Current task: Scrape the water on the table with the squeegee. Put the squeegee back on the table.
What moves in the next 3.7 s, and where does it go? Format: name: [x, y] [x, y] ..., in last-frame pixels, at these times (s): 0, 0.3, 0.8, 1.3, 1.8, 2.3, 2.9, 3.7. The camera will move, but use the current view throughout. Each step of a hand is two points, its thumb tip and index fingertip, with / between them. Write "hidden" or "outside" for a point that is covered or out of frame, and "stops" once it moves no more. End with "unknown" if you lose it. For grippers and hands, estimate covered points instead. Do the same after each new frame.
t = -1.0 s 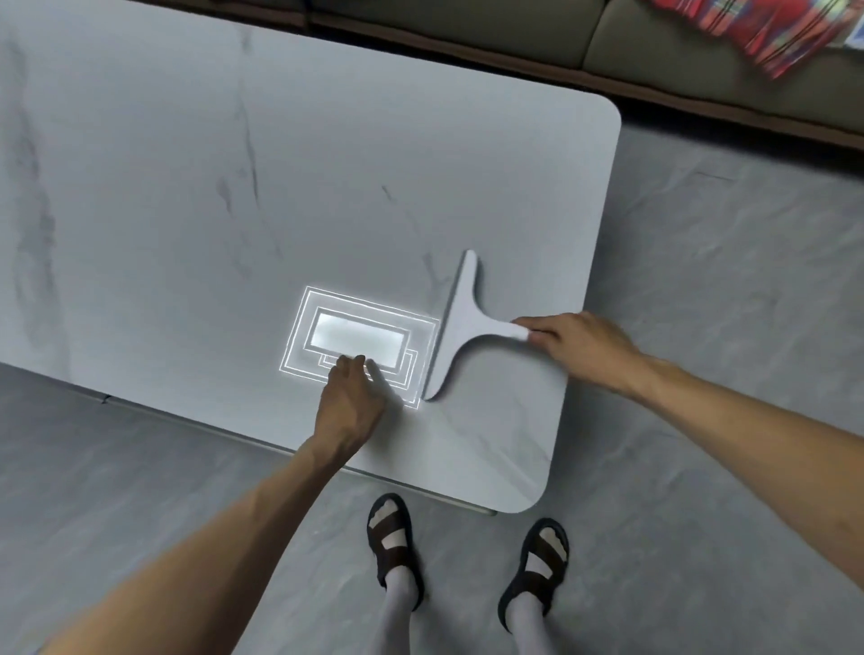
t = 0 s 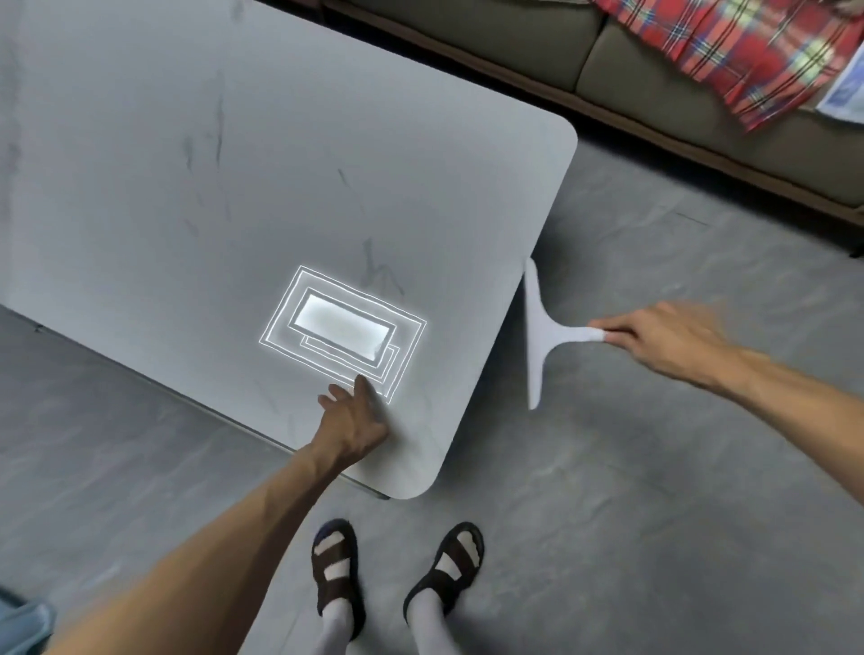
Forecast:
white plastic squeegee: [548, 334] [498, 181] [490, 275] [490, 408] [412, 288] [360, 418] outside hidden
left hand: [377, 428]/[359, 381] [379, 421]/[358, 376] [371, 423]/[357, 383] [321, 503]/[328, 460] [230, 553]/[240, 509] [298, 569]/[292, 532] outside unknown
right hand: [600, 328]/[583, 320] [526, 200]/[511, 207] [521, 318]/[510, 294] [524, 427]/[509, 423] [445, 313]/[441, 304] [429, 427]/[385, 401] outside unknown

